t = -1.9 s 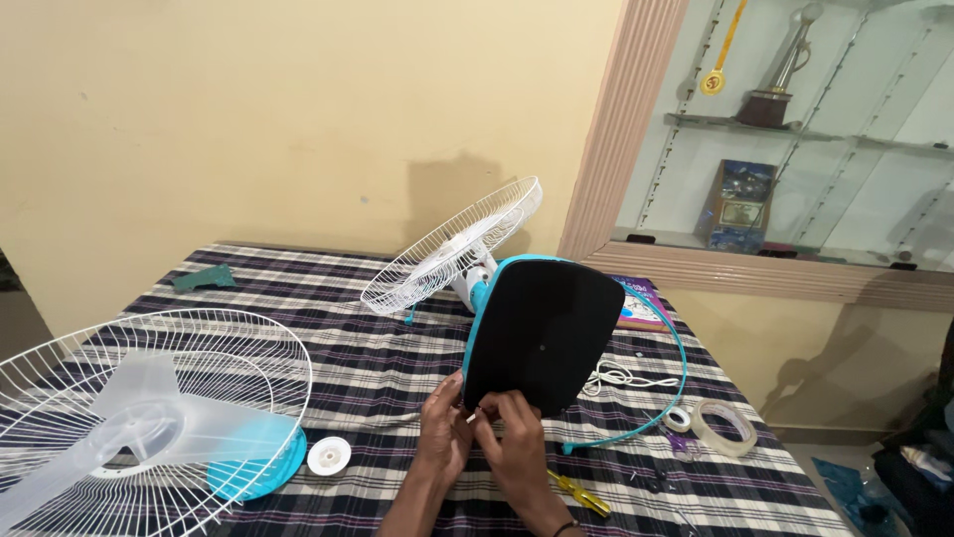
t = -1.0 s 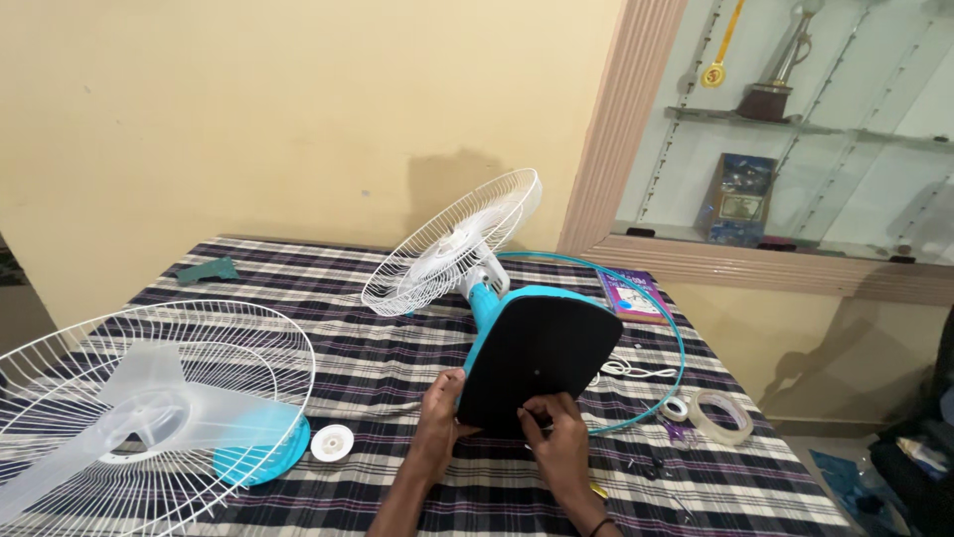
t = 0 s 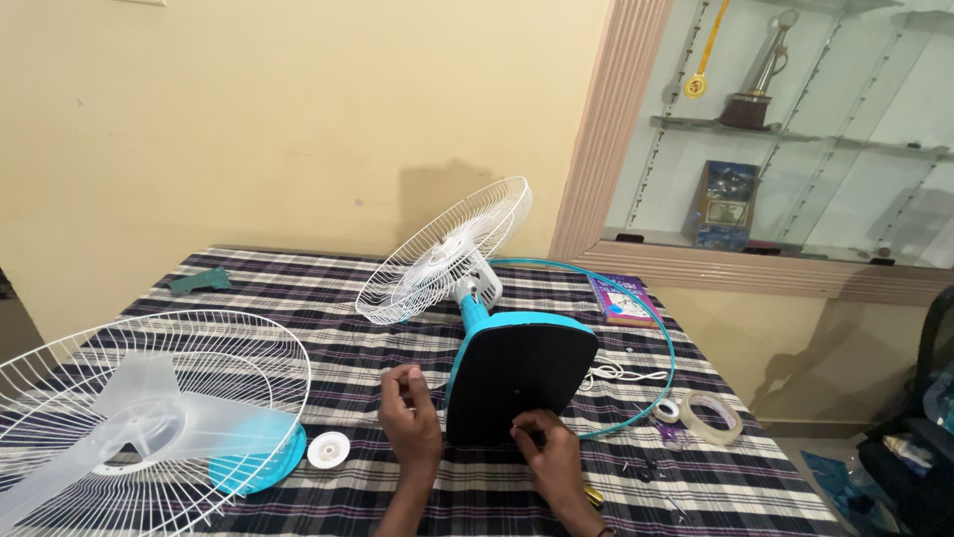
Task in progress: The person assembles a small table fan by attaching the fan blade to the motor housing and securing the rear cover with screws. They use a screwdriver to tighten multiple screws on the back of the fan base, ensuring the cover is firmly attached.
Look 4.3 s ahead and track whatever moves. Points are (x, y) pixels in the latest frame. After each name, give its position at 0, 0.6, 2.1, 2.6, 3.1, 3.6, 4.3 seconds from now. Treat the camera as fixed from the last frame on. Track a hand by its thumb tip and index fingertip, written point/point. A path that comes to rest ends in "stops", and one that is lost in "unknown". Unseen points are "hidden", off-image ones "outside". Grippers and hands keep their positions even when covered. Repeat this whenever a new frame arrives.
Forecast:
small silver screw: (514, 430) (577, 423) (620, 455) (641, 445) (638, 452) hidden hidden
left hand: (416, 371)/(422, 375) (543, 420)/(539, 402) (616, 454)/(616, 449) (606, 446)/(606, 431) (593, 440)/(595, 422) (584, 439)/(585, 426) (571, 415)/(563, 404)
right hand: (515, 432)/(515, 423) (583, 429)/(579, 419) (623, 457)/(615, 449) (643, 449)/(642, 445) (640, 455)/(642, 449) (638, 460)/(638, 455) (617, 464)/(613, 457)

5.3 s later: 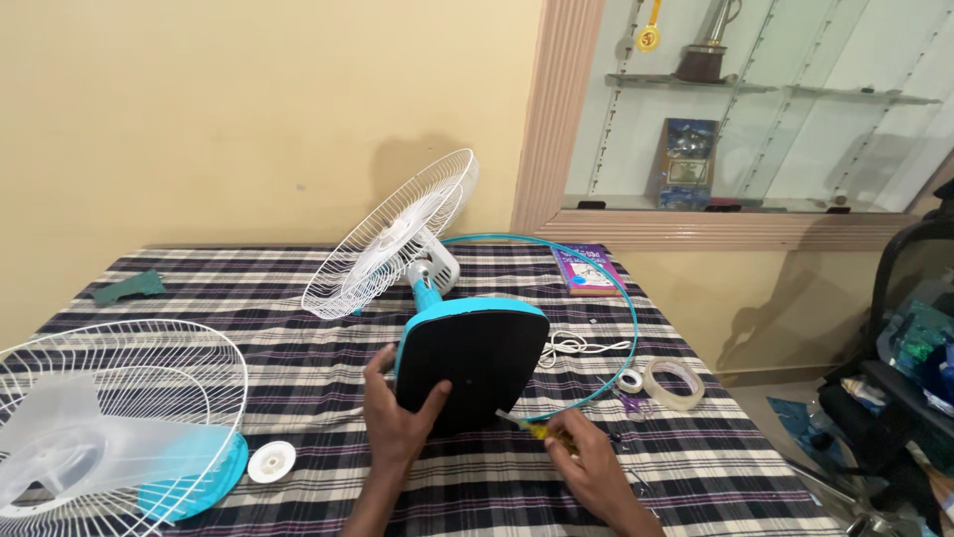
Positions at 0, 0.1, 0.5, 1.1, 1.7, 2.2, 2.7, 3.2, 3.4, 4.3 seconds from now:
white and turquoise table fan with black base: (447, 319) (449, 319) (451, 318) (436, 314) (448, 305) (449, 311) (446, 300) (448, 290) (450, 290) (442, 277)
yellow-handled screwdriver: (543, 433) (550, 424) (555, 422) (551, 403) (532, 404) (527, 395) (527, 385) (528, 378) (528, 380) (530, 422)
left hand: (448, 382)/(390, 350) (452, 392)/(404, 360) (448, 391)/(428, 374) (424, 376)/(406, 368) (425, 371)/(411, 365) (436, 379)/(420, 375) (419, 380)/(385, 388) (460, 378)/(467, 391) (461, 380)/(459, 381) (463, 377)/(470, 381)
right hand: (551, 440)/(551, 440) (554, 433)/(553, 432) (559, 431)/(557, 423) (534, 393)/(523, 395) (512, 396)/(517, 395) (501, 391)/(513, 412) (498, 380)/(515, 398) (497, 369)/(507, 384) (500, 371)/(507, 384) (533, 430)/(528, 419)

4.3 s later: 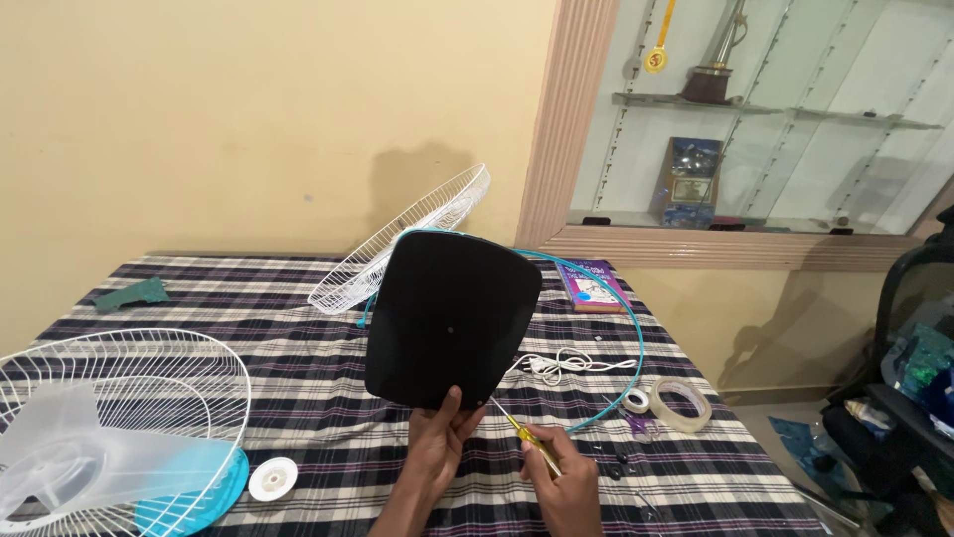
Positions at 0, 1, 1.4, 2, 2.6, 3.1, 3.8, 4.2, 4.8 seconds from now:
left hand: (459, 388)/(467, 392) (465, 386)/(468, 389) (465, 386)/(467, 391) (471, 387)/(462, 384) (473, 388)/(472, 389) (474, 388)/(472, 389) (476, 391)/(471, 384) (476, 387)/(463, 372) (480, 383)/(479, 379)
right hand: (530, 443)/(525, 431) (527, 442)/(518, 439) (526, 444)/(520, 440) (536, 448)/(508, 453) (538, 444)/(511, 450) (539, 444)/(511, 451) (531, 440)/(510, 450) (536, 440)/(543, 419) (537, 434)/(535, 421)

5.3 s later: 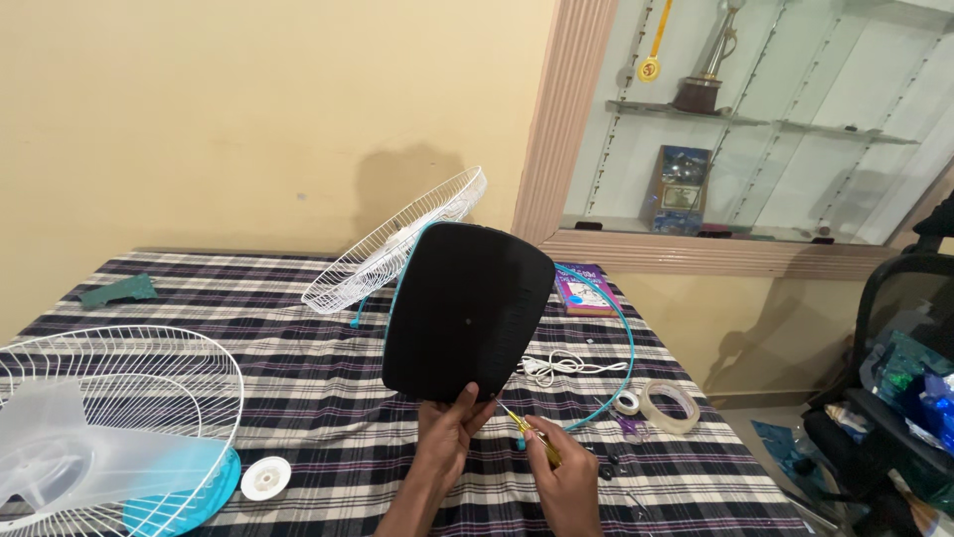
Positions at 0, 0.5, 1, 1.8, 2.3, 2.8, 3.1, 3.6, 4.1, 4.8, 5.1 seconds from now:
left hand: (477, 383)/(474, 379) (480, 388)/(467, 380) (485, 390)/(484, 389) (485, 387)/(476, 380) (477, 384)/(472, 383) (443, 369)/(476, 371) (438, 371)/(474, 373) (441, 371)/(474, 373) (443, 370)/(475, 373) (460, 373)/(479, 380) (477, 381)/(489, 388)
right hand: (527, 429)/(529, 415) (533, 429)/(531, 420) (522, 434)/(522, 426) (537, 451)/(522, 424) (542, 440)/(536, 413) (546, 432)/(516, 437) (545, 433)/(516, 435) (542, 434)/(521, 432) stops

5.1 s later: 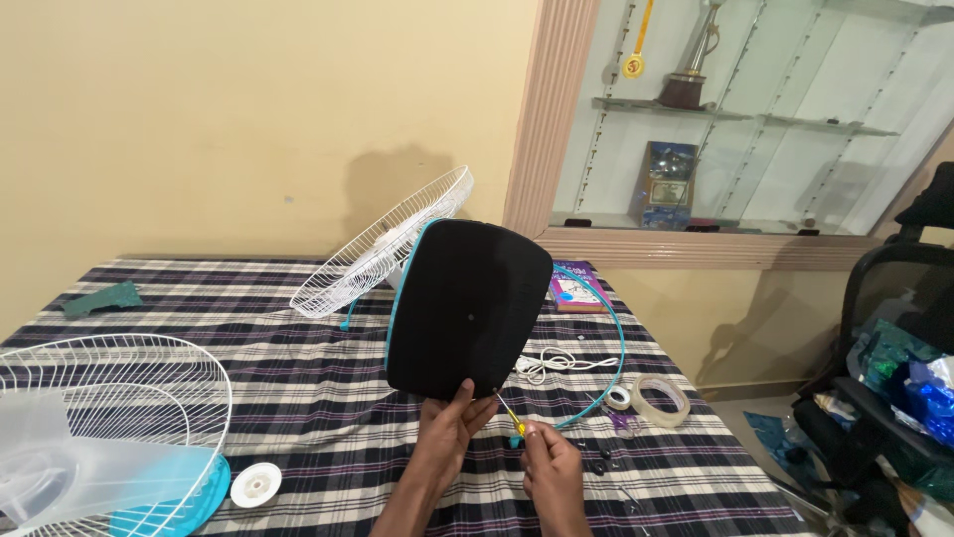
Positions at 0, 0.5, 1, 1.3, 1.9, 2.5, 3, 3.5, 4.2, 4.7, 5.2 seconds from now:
yellow-handled screwdriver: (520, 428) (525, 429) (521, 428) (519, 430) (519, 428) (511, 416) (546, 412) (527, 419) stops
left hand: (469, 378)/(482, 385) (471, 380)/(478, 385) (473, 382)/(482, 388) (470, 386)/(471, 385) (477, 387)/(479, 390) (473, 383)/(471, 382) (451, 360)/(464, 363) (449, 361)/(463, 366) (454, 362)/(471, 367) stops
right hand: (530, 426)/(513, 430) (533, 426)/(516, 431) (528, 427)/(511, 429) (528, 431)/(503, 434) (523, 430)/(518, 421) (540, 454)/(523, 412) (540, 418)/(542, 404) (539, 421)/(522, 427) (542, 422)/(511, 426) stops

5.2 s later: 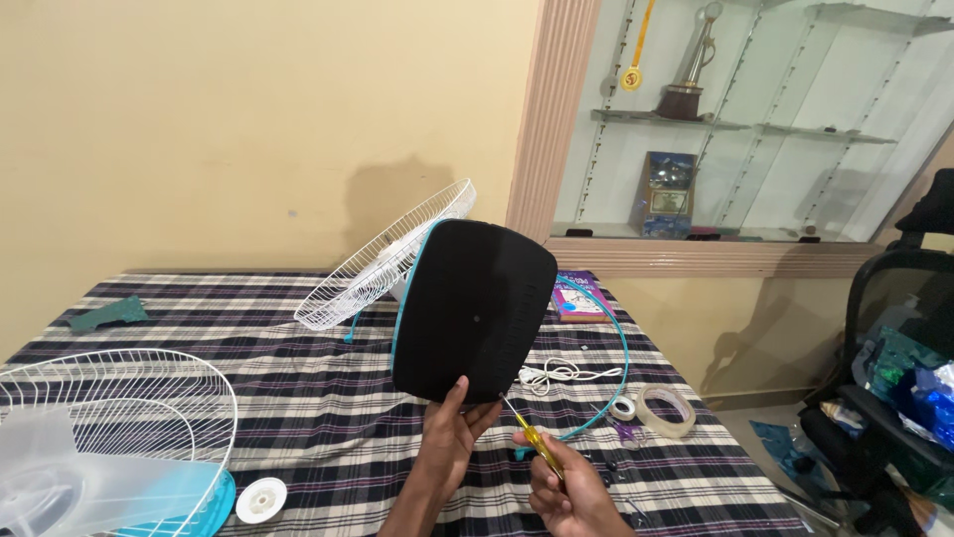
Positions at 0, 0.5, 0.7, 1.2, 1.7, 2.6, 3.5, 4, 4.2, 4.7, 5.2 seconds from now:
yellow-handled screwdriver: (534, 437) (536, 433) (533, 428) (525, 423) (511, 417) (533, 430) (541, 435) (533, 441) (533, 441) (532, 440) (528, 424)
left hand: (465, 378)/(479, 382) (468, 381)/(478, 382) (467, 380)/(476, 387) (465, 379)/(482, 397) (459, 378)/(471, 387) (480, 398)/(475, 393) (477, 389)/(473, 392) (478, 392)/(475, 390) (478, 391)/(478, 392) (482, 393)/(477, 396) (487, 402)/(470, 397)
right hand: (549, 435)/(516, 443) (550, 425)/(523, 417) (547, 418)/(523, 417) (526, 419)/(517, 416) (533, 459)/(515, 419) (541, 431)/(524, 424) (553, 428)/(523, 424) (543, 430)/(515, 429) (543, 430)/(516, 430) (544, 431)/(519, 428) (537, 427)/(522, 423)

